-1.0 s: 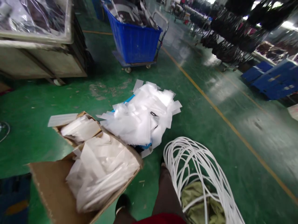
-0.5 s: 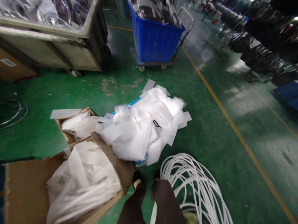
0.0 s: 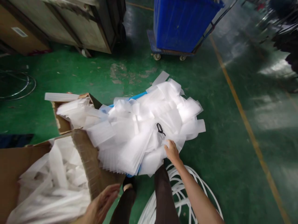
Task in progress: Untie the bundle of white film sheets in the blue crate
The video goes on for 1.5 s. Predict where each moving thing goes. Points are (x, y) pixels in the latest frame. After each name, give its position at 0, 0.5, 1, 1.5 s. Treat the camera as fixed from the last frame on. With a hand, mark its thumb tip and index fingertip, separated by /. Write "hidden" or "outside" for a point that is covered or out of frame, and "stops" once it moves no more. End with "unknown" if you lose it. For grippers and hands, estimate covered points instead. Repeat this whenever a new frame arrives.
right hand: (165, 147)/(166, 143) (161, 137)/(159, 137) (161, 135)/(161, 135) (159, 133)/(162, 136)

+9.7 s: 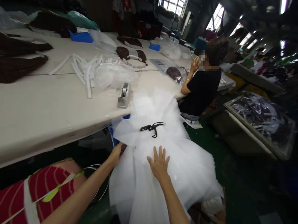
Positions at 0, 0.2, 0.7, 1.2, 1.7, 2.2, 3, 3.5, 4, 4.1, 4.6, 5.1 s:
bundle of white film sheets: (158, 156) (162, 155) (173, 152) (165, 150) (161, 150) (161, 150) (155, 149) (151, 144) stops
black tie strap: (152, 128) (152, 128) (157, 133) (150, 137) (145, 133) (145, 131) (149, 127) (149, 133) (149, 133) (148, 134) (148, 135) (153, 136)
right hand: (149, 157)/(154, 147) (148, 163)/(154, 153) (154, 164)/(157, 156) (158, 156)/(156, 153) (152, 140)/(148, 138) (153, 134)/(153, 136) (151, 153)/(155, 148) (148, 151)/(147, 147) (146, 146)/(144, 148) (145, 149)/(145, 149) (145, 156)/(144, 158) (140, 159)/(139, 161)

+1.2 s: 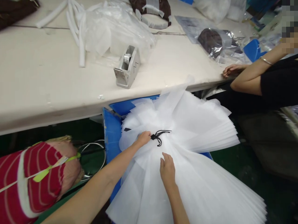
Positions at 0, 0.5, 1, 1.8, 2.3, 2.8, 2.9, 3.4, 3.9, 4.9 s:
bundle of white film sheets: (175, 159) (168, 156) (168, 156) (160, 157) (153, 153) stops
black tie strap: (156, 136) (149, 132) (149, 130) (154, 128) (154, 134) (153, 135) (152, 137) (151, 144) (156, 161) hidden
left hand: (152, 136)/(150, 136) (147, 136)/(147, 138) (147, 136)/(146, 137) (144, 129)/(143, 130) (140, 140)/(139, 142) (139, 134)/(143, 134) (139, 136)/(143, 136) (137, 145)/(139, 147) unknown
right hand: (163, 158)/(161, 153) (159, 136)/(155, 130) (161, 128)/(161, 131) (155, 150)/(161, 143) (152, 148)/(152, 142) (149, 143)/(148, 143) (148, 146)/(148, 145) (145, 160)/(144, 162) (137, 164)/(135, 167) unknown

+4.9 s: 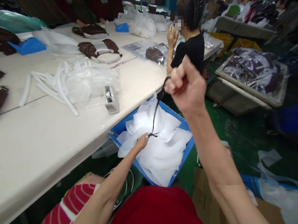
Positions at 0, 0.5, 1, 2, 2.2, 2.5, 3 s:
black tie strap: (155, 115) (176, 103) (173, 107) (136, 122) (138, 122) (138, 126) (136, 128)
left hand: (150, 137)/(149, 134) (152, 138)/(151, 134) (149, 131)/(147, 135) (135, 125)/(136, 119) (127, 130)/(129, 122) (114, 135)/(114, 137) (81, 135)/(83, 139)

